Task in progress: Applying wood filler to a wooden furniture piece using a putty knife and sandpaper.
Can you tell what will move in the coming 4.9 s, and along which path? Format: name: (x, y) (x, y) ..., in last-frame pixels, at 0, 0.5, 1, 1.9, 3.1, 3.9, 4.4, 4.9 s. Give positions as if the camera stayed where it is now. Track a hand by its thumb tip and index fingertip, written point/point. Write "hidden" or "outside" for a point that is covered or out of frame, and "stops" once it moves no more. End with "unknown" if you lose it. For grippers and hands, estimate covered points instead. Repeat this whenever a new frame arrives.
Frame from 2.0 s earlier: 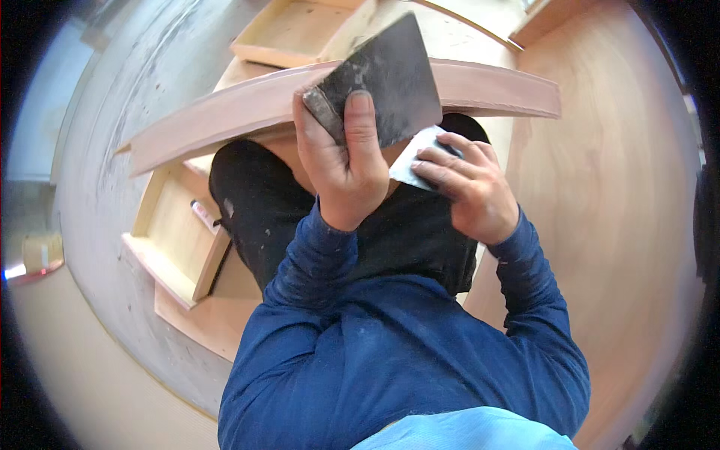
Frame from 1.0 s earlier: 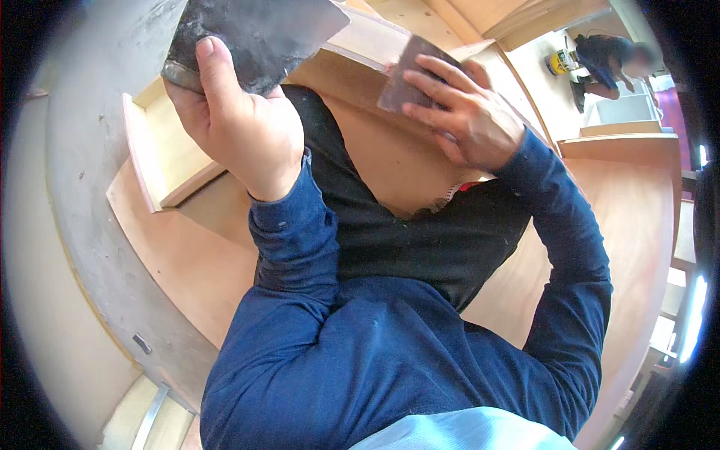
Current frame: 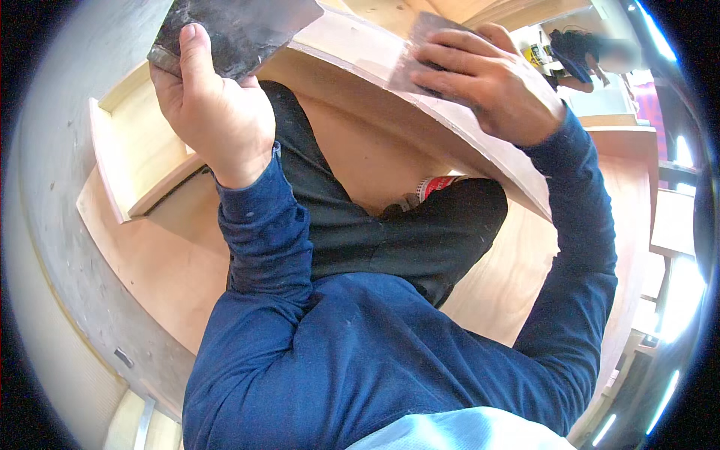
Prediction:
dark metal putty scraper: (231, 32) (239, 29) (233, 24) (228, 45) (175, 63) (170, 66) (169, 69) (162, 71)
shiny steel putty scraper: (430, 56) (424, 72) (425, 72) (378, 61) (357, 64) (316, 8) (286, 17) (342, 27)
left hand: (217, 28)/(201, 17) (214, 23)/(194, 16) (193, 22)/(181, 13) (206, 48)/(177, 28) (122, 73)/(123, 56) (118, 79)/(118, 62) (121, 78)/(124, 56) (130, 70)/(127, 57)
right hand: (466, 90)/(422, 79) (462, 93)/(415, 87) (456, 96)/(416, 86) (430, 80)/(375, 73) (393, 60)/(341, 64) (358, 17)/(317, 17) (330, 21)/(285, 32) (369, 17)/(327, 27)

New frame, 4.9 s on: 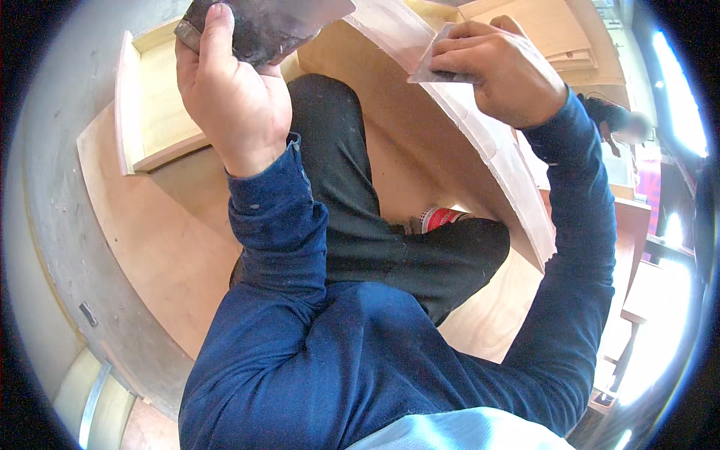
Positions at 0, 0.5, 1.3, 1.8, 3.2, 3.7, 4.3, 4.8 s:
dark metal putty scraper: (261, 22) (242, 26) (236, 27) (235, 26) (228, 30) (227, 32) (233, 32) (241, 24)
shiny steel putty scraper: (442, 58) (384, 33) (367, 0) (362, 2) (348, 4) (374, 15) (383, 28) (360, 14)
left hand: (230, 4)/outside (191, 17)/outside (188, 21)/(189, 5) (190, 20)/(191, 5) (182, 27)/(182, 11) (179, 28)/(181, 11) (187, 29)/(186, 13) (191, 30)/(202, 9)
right hand: (469, 60)/(428, 52) (414, 55)/(378, 42) (394, 10)/outside (398, 11)/(361, 5) (383, 9)/outside (413, 21)/(378, 12) (410, 38)/(377, 41) (397, 25)/(364, 18)

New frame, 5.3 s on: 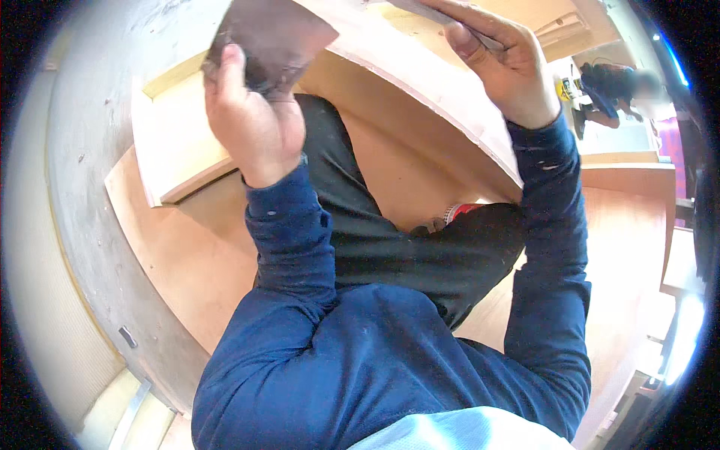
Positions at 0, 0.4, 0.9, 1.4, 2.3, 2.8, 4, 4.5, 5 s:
dark metal putty scraper: (270, 45) (325, 49) (343, 43) (416, 69) (450, 86) (380, 38) (495, 119) (465, 110) (475, 113)
shiny steel putty scraper: (439, 16) (379, 42) (488, 74) (482, 98) (523, 105) (590, 162) (560, 142) (513, 130) (491, 168)
left hand: (224, 48)/(235, 29) (301, 51)/(301, 33) (302, 50)/(298, 40) (404, 65)/(389, 50) (435, 86)/(416, 61) (354, 31)/(341, 6) (496, 129)/(476, 91) (467, 111)/(447, 85) (471, 117)/(464, 93)
right hand: (433, 40)/(415, 9) (405, 85)/(387, 34) (484, 109)/(494, 67) (462, 141)/(472, 103) (501, 146)/(521, 113) (604, 201)/(593, 167) (574, 164)/(565, 148) (509, 147)/(521, 133) (487, 166)/(496, 148)

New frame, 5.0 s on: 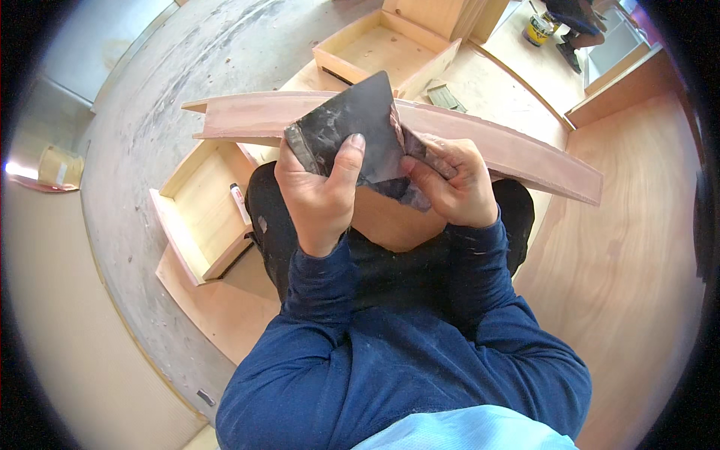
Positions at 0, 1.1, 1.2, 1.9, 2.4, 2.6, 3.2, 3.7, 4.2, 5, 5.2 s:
dark metal putty scraper: (351, 129) (327, 131) (307, 136) (286, 126) (326, 146) (337, 135) (332, 103) (368, 119) (370, 110) (414, 131) (434, 139)
shiny steel putty scraper: (414, 163) (401, 148) (392, 149) (383, 130) (420, 115) (462, 105) (396, 152) (449, 119) (450, 113) (497, 110) (515, 105)
left hand: (348, 136)/(331, 120) (327, 142)/(290, 125) (313, 147)/(276, 132) (281, 136)/(253, 130) (331, 160)/(312, 140) (337, 144)/(326, 120) (340, 116)/(322, 100) (368, 135)/(337, 105) (366, 118)/(359, 94) (396, 129)/(406, 115) (421, 141)/(427, 123)
right hand: (410, 162)/(407, 142) (403, 166)/(395, 135) (404, 173)/(389, 139) (400, 179)/(364, 140) (430, 172)/(398, 118) (461, 136)/(459, 90) (410, 126)/(397, 121) (468, 108)/(459, 106) (485, 103)/(472, 104) (541, 123)/(526, 110) (550, 144)/(526, 108)

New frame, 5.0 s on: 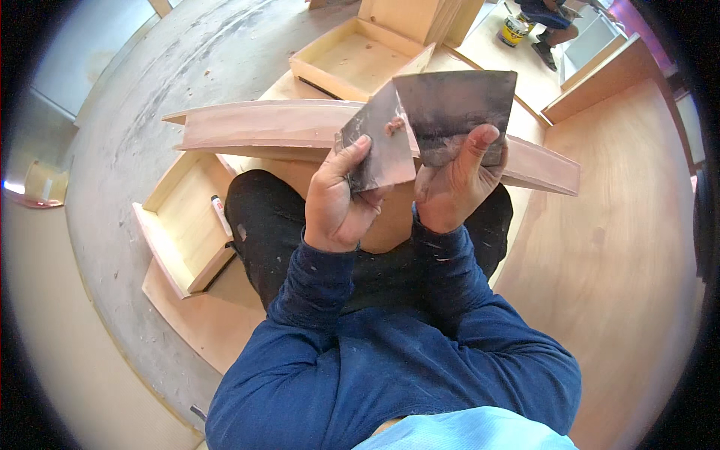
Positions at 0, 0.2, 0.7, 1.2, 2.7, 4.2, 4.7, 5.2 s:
dark metal putty scraper: (378, 141) (397, 147) (314, 124) (282, 126) (339, 134) (188, 348) (173, 249) (190, 221)
shiny steel putty scraper: (453, 115) (469, 109) (454, 113) (372, 144) (408, 114) (382, 187) (254, 224) (268, 206)
left hand: (359, 140)/(370, 125) (384, 149)/(391, 132) (296, 129)/(292, 113) (291, 137)/(266, 128) (347, 142)/(312, 124) (179, 347)/(178, 345) (164, 262)/(157, 252) (187, 230)/(169, 218)
right hand: (496, 124)/(484, 112) (504, 144)/(483, 111) (476, 121)/(471, 108) (390, 132)/(394, 120) (415, 136)/(417, 116) (399, 184)/(400, 161) (299, 239)/(234, 245) (295, 234)/(251, 231)

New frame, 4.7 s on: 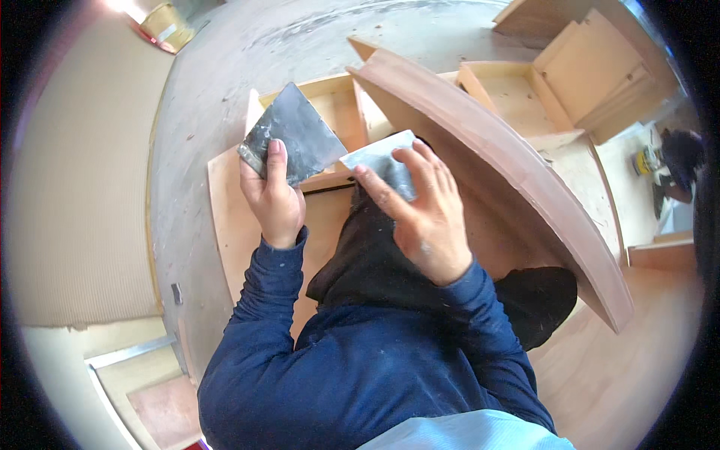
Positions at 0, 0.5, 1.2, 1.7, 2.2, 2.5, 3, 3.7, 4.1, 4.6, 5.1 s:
dark metal putty scraper: (290, 137) (336, 122) (345, 164) (377, 120) (350, 133) (375, 119) (374, 179) (391, 150) (318, 124) (361, 136) (332, 134)
shiny steel putty scraper: (385, 166) (403, 161) (477, 147) (377, 201) (476, 163) (427, 186) (484, 159) (440, 147) (434, 176) (429, 185) (454, 170)
left hand: (273, 141)/(273, 130) (332, 127)/(317, 107) (323, 160)/(338, 129) (364, 139)/(396, 140) (332, 129)/(353, 129) (387, 144)/(366, 111) (383, 192)/(351, 133) (394, 162)/(364, 135) (325, 132)/(288, 111) (369, 152)/(341, 131) (321, 139)/(318, 118)
right hand: (409, 206)/(359, 170) (404, 200)/(381, 170) (459, 183)/(464, 152) (372, 250)/(350, 239) (490, 169)/(500, 145) (438, 170)/(447, 155) (498, 155)/(507, 156) (455, 191)/(460, 171) (445, 188)/(447, 168) (449, 183)/(455, 171) (474, 170)/(481, 160)

